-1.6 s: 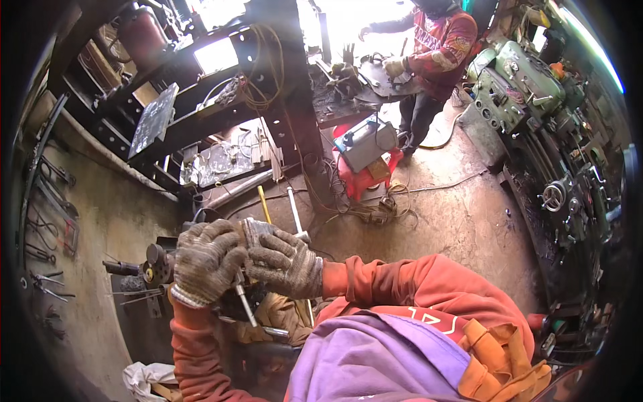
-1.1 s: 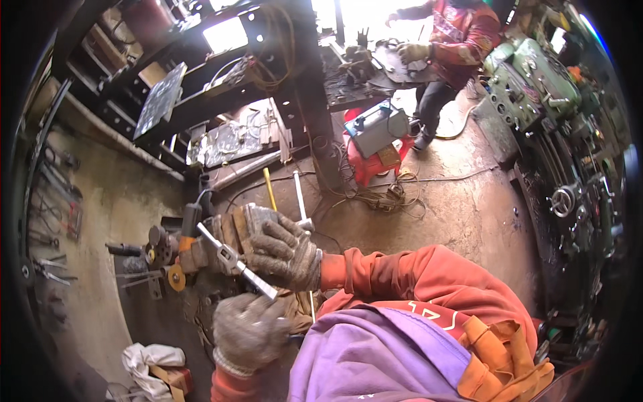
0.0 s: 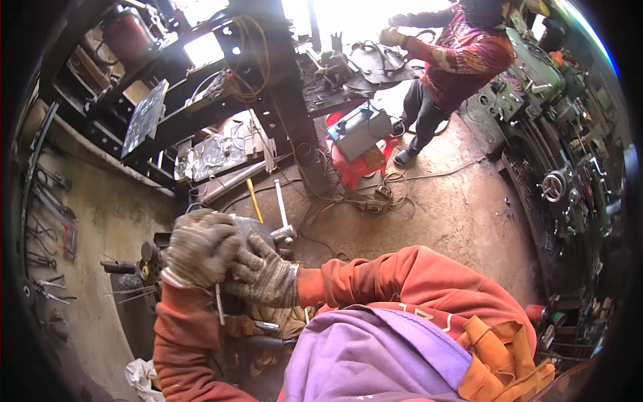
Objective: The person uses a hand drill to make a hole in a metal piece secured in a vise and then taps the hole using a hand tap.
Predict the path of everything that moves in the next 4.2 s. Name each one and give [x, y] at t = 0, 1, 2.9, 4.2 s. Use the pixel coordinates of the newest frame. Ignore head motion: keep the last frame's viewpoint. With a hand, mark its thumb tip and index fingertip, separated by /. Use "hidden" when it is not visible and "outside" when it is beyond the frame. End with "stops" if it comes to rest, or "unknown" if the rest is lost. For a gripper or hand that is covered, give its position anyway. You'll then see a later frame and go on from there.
silver T-handle tap wrench: [218, 293] [219, 257] [222, 263] [228, 266]
left hand: [238, 243]/[234, 233] [235, 325]/[228, 316] [231, 250]/[229, 234] [220, 265]/[213, 260]
right hand: [250, 297]/[225, 284] [251, 286]/[225, 269] [254, 278]/[232, 266] [254, 294]/[227, 277]

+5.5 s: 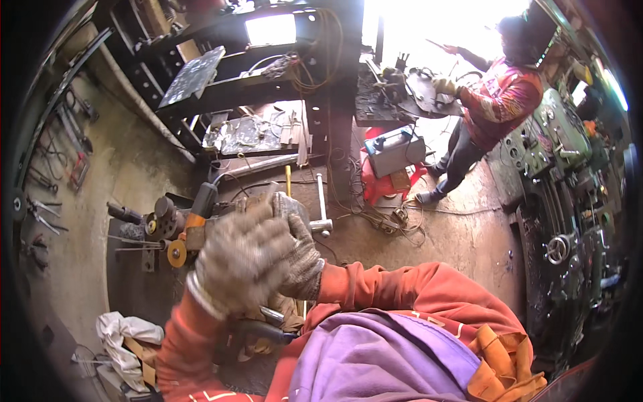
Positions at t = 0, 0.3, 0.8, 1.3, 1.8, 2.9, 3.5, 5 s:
silver T-handle tap wrench: hidden [254, 256] [248, 245] [248, 250] [232, 248] [253, 225] [223, 259] hidden
left hand: [282, 262]/[285, 243] [254, 218]/[242, 222] [240, 231]/[237, 214] [237, 235]/[229, 224] [228, 256]/[216, 235] [259, 232]/[241, 211] [240, 253]/[217, 238] [269, 214]/[276, 185]
right hand: [279, 246]/[259, 230] [268, 278]/[251, 253] [274, 278]/[250, 251] [245, 255]/[241, 240] [247, 262]/[244, 244] [290, 270]/[287, 254] [381, 245]/[382, 243] [228, 274]/[206, 253]

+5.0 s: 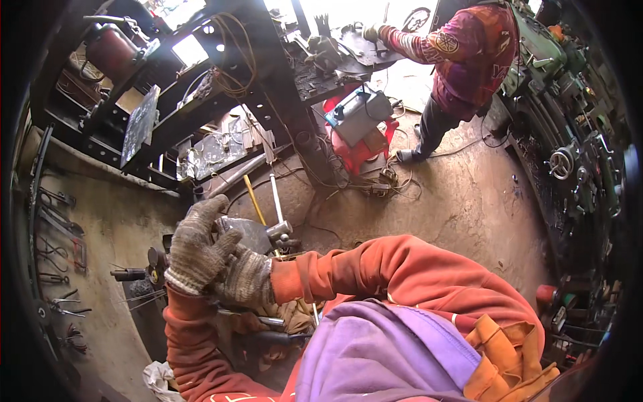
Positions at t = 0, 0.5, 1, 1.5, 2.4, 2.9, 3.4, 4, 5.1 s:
silver T-handle tap wrench: hidden [210, 272] [210, 277] [209, 272] [212, 300] [214, 315] [208, 296] [201, 274] [246, 325]
left hand: [229, 232]/[225, 203] [217, 215]/[222, 206] [201, 274]/[210, 249] [202, 276]/[202, 242] [209, 261]/[210, 245] [216, 271]/[213, 265] [207, 272]/[210, 244] [194, 289]/[199, 256] [245, 335]/[232, 323]
right hand: [214, 296]/[189, 283] [227, 292]/[205, 269] [225, 295]/[210, 276] [233, 292]/[218, 275] [236, 285]/[218, 271] [235, 289]/[217, 276] [234, 303]/[220, 289] [223, 289]/[212, 276] [271, 346]/[256, 337]

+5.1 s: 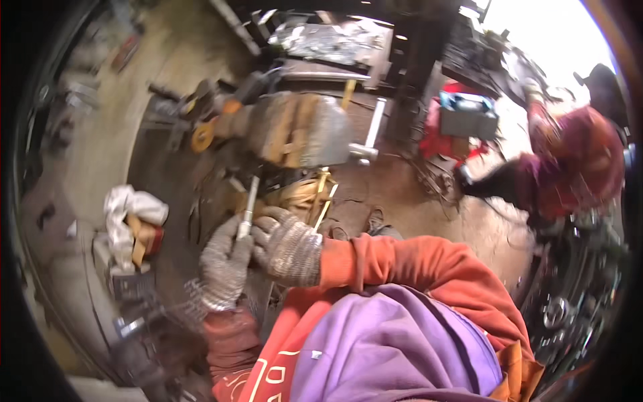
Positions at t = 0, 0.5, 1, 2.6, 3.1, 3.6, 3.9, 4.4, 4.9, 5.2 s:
silver T-handle tap wrench: [245, 226] [245, 286] stops
brass rod assembly with round knobs: [323, 183] [323, 183] [317, 188] [339, 232] [329, 276] [356, 250] [361, 241] [335, 217] [331, 207] [336, 197]
steel vise handle: [374, 128] [374, 128] [366, 130] [352, 162] [352, 162] [352, 162] [352, 162] [352, 162] [359, 155] [354, 111]
left hand: [238, 237]/[231, 216] [252, 290]/[241, 283] [322, 192]/[313, 180] [333, 245]/[327, 244] [331, 285]/[330, 285] [332, 288]/[329, 288] [351, 260]/[347, 253] [342, 228]/[337, 221] [333, 209]/[330, 205] [333, 197]/[335, 196]
right hand: [256, 263]/[247, 245] [302, 290]/[298, 283] [381, 147]/[367, 157] [374, 252]/[371, 244] [346, 236]/[346, 254] [345, 245]/[358, 244] [342, 251]/[352, 246] [316, 237]/[312, 230] [356, 162]/[346, 152] [377, 128]/[364, 111]

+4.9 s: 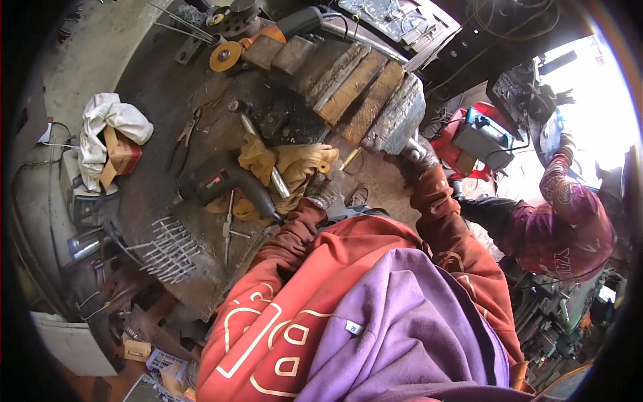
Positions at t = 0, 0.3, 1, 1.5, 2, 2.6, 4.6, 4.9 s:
brass rod assembly with round knobs: [337, 170] [346, 163] [341, 159] [344, 158] [359, 137] [356, 139] [397, 127] [375, 122]
steel vise handle: [415, 147] [445, 109] [384, 197] [374, 195] [414, 160] [379, 186] hidden hidden
left hand: [342, 175]/[339, 168] [348, 164]/[349, 163] [345, 174]/[345, 168] [350, 171]/[347, 169] [356, 153]/[355, 144] [357, 153]/[359, 140] [362, 132]/[369, 129] [368, 138]/[369, 132]
right hand: [396, 145]/[389, 131] [443, 132]/[433, 106] [383, 218]/[372, 199] [377, 208]/[365, 194] [371, 190]/[368, 172] [385, 195]/[370, 171] [442, 87]/[436, 78] [433, 84]/[426, 78]

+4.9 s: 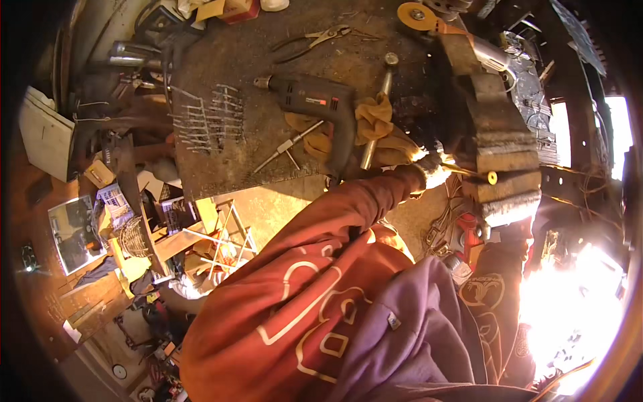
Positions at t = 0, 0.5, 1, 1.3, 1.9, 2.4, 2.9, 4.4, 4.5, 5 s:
brass rod assembly with round knobs: [460, 170] [444, 171] stops
dark gray electric drill: [315, 98] [315, 98] [324, 84] [327, 91] [323, 97] [309, 128] [400, 204] hidden hidden [615, 225]
left hand: [445, 175]/[449, 172] [378, 105]/[377, 88] [289, 89]/[294, 51] [302, 103]/[319, 57] [284, 103]/[303, 55] [277, 136]/[306, 86] [381, 225]/[431, 190] [553, 277]/[608, 218] [555, 278]/[609, 222] [553, 260]/[604, 212]
right hand: [526, 196]/[525, 187] [521, 194]/[537, 189] [454, 248]/[461, 240] [389, 216]/[393, 201] [330, 174]/[337, 154] [313, 186]/[332, 146] [400, 252]/[415, 233] unknown

